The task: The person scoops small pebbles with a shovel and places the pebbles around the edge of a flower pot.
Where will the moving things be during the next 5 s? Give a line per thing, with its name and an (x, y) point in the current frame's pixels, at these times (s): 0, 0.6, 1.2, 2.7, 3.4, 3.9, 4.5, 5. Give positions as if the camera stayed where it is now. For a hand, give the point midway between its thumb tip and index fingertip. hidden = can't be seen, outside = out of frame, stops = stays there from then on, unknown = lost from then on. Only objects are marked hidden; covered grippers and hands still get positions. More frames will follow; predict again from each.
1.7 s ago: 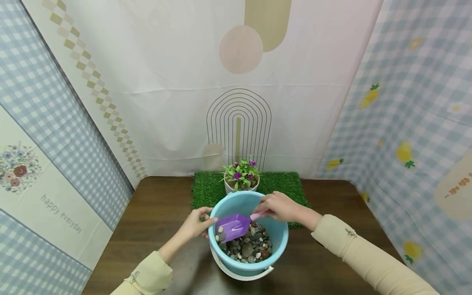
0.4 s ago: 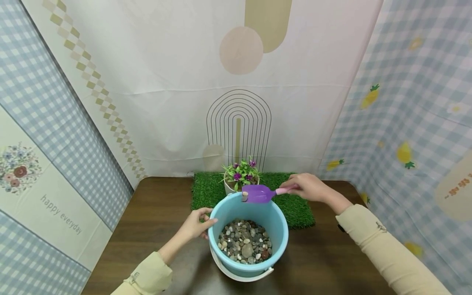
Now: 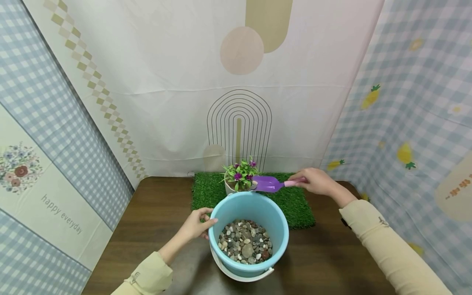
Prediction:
purple shovel with pink handle: (271, 184) (277, 185) (270, 184) (262, 193) (257, 217) (253, 228) (252, 231) (242, 236)
right hand: (294, 183) (298, 185) (285, 183) (285, 187) (272, 211) (266, 219) (267, 223) (261, 225)

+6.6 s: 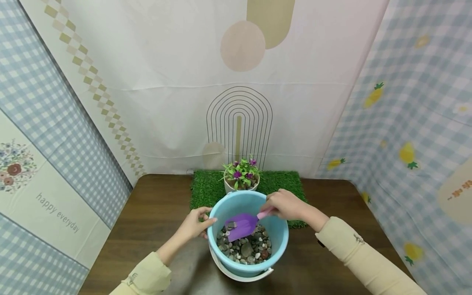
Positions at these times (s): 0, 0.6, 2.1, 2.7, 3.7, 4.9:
purple shovel with pink handle: (244, 225) (250, 216) (279, 186) (271, 186) (261, 182) (255, 194)
right hand: (264, 216) (270, 208) (299, 186) (286, 186) (275, 180) (272, 191)

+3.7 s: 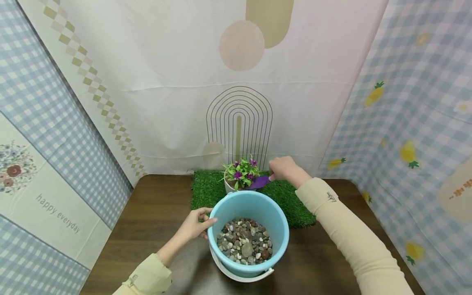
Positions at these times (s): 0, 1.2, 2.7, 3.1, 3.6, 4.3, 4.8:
purple shovel with pink handle: (261, 182) (255, 195) (240, 238) (240, 238) (243, 236) (250, 223) (256, 212)
right hand: (275, 180) (273, 191) (256, 226) (256, 229) (259, 224) (271, 213) (278, 203)

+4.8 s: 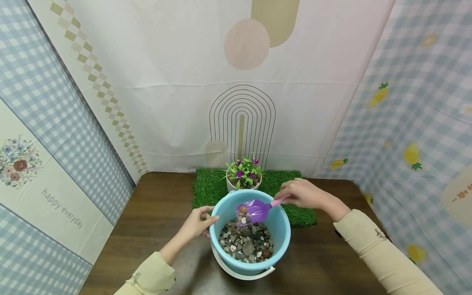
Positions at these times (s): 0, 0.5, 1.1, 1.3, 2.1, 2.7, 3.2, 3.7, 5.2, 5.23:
purple shovel with pink handle: (257, 211) (262, 206) (269, 194) (275, 189) (278, 186) (270, 176) (273, 170) (277, 174) (243, 226) (243, 226)
right hand: (280, 203) (284, 199) (293, 190) (298, 185) (295, 184) (283, 175) (287, 170) (294, 172) (258, 220) (257, 221)

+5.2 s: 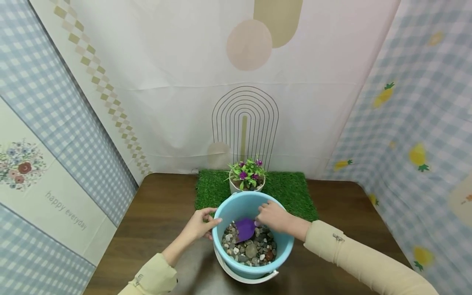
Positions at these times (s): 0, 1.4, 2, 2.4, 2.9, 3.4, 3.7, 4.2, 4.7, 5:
purple shovel with pink handle: (246, 229) (250, 217) (268, 195) (278, 186) (283, 185) (285, 174) (283, 167) (283, 166) (269, 167) (271, 165)
right hand: (261, 224) (272, 211) (292, 193) (301, 187) (304, 186) (304, 176) (301, 169) (298, 168) (281, 166) (284, 163)

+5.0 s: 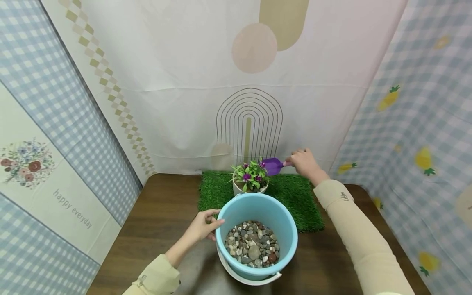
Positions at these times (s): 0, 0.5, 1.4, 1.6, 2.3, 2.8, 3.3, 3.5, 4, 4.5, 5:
purple shovel with pink handle: (274, 166) (286, 167) (259, 233) (251, 236) (247, 233) (253, 219) (264, 202) (272, 193) (285, 176) (290, 165) (285, 166)
right hand: (288, 165) (305, 166) (273, 225) (266, 228) (264, 224) (276, 212) (288, 197) (296, 189) (308, 175) (312, 166) (302, 168)

